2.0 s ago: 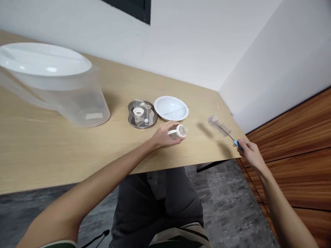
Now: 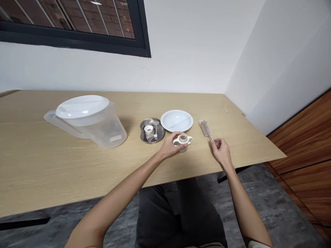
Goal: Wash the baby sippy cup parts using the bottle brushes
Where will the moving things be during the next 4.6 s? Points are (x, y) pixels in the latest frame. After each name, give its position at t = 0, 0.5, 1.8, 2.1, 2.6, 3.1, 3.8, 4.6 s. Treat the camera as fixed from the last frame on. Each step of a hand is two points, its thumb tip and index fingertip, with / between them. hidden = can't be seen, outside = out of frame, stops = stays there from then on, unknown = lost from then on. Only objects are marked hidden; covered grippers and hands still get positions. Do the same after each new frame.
clear sippy cup body with white handles: (183, 142) (172, 125) hidden (167, 141) (173, 144) stops
left hand: (188, 145)/(184, 135) (178, 130)/(174, 119) unknown
right hand: (212, 141)/(215, 141) (213, 140)/(215, 141) (212, 141)/(214, 140) (211, 142)/(213, 142) (214, 141)/(214, 144) (218, 139)/(220, 139) (222, 139)/(224, 138) (221, 139)/(224, 138)

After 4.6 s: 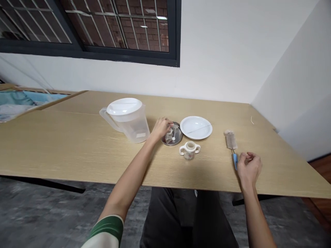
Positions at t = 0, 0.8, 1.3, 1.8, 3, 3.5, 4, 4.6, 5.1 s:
clear straw insert with white weight: (174, 132) (176, 129) (186, 131) (194, 135) (192, 146) stops
left hand: (172, 125)/(173, 125) (172, 123)/(174, 123) (180, 126)/(181, 124) (187, 131)/(191, 128) (193, 151)/(194, 141) (193, 148)/(194, 141) stops

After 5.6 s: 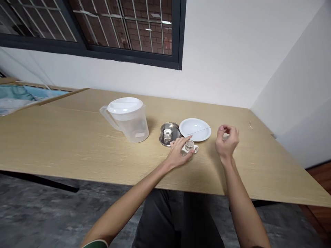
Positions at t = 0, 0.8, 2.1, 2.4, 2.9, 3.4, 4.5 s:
white screw collar with clear spout: (168, 133) (168, 133) (167, 133) (169, 132) (170, 129) (174, 128) (182, 130)
left hand: (193, 150)/(192, 137) (165, 142)/(167, 135) (170, 133)/(170, 130) (171, 135)/(171, 130) (173, 132)/(172, 127) (177, 130)/(174, 124) (184, 138)/(181, 125)
right hand: (222, 129)/(222, 129) (208, 128)/(207, 129) (207, 129)/(206, 130) (208, 129)/(206, 130) (207, 129)/(207, 130) (207, 129)/(206, 130) (196, 132)/(194, 128)

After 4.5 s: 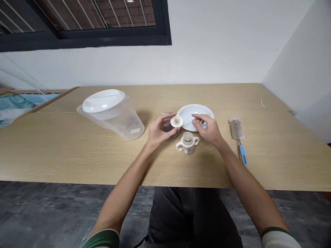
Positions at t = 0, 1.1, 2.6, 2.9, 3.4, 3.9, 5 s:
white screw collar with clear spout: (176, 121) (181, 124) (184, 127) (184, 127) (183, 127) (184, 126) (185, 131)
left hand: (180, 131)/(174, 116) (180, 127)/(180, 121) (184, 132)/(179, 128) (184, 132)/(179, 128) (182, 130)/(178, 125) (181, 131)/(179, 123) (181, 135)/(184, 124)
right hand: (194, 121)/(192, 117) (186, 128)/(184, 120) (189, 131)/(185, 125) (189, 130)/(185, 124) (188, 131)/(184, 122) (185, 133)/(186, 121) (185, 139)/(183, 127)

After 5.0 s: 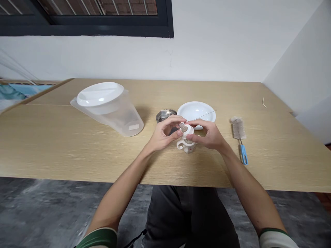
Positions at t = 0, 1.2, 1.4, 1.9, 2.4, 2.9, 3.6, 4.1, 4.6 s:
white screw collar with clear spout: (187, 130) (190, 131) (190, 133) (190, 135) (190, 137) (190, 139) (190, 138) (191, 138) (189, 135)
left hand: (183, 133)/(187, 122) (191, 153)/(192, 122) (191, 150)/(193, 122) (190, 148)/(191, 123) (193, 147)/(189, 123) (193, 147)/(191, 126) stops
right hand: (187, 138)/(185, 125) (191, 138)/(192, 127) (190, 141)/(186, 125) (191, 143)/(183, 131) (196, 141)/(186, 140) (197, 141)/(187, 143) (183, 139)/(192, 139) (181, 139)/(192, 136) (194, 141)/(186, 135)

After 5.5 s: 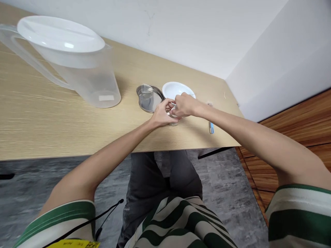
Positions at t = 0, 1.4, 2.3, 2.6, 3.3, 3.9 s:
clear plastic cup cap: (146, 94) (146, 94) (146, 94) (146, 94) (146, 94) (150, 88)
left hand: (179, 119)/(176, 105) (177, 119)/(175, 112) (175, 124)/(177, 108) (176, 125)/(177, 109) (173, 123)/(176, 111) (172, 126)/(176, 111)
right hand: (172, 113)/(176, 110) (171, 114)/(178, 108) (174, 116)/(175, 111) (176, 117)/(175, 109) (164, 85)/(163, 78) (147, 92)/(147, 83)

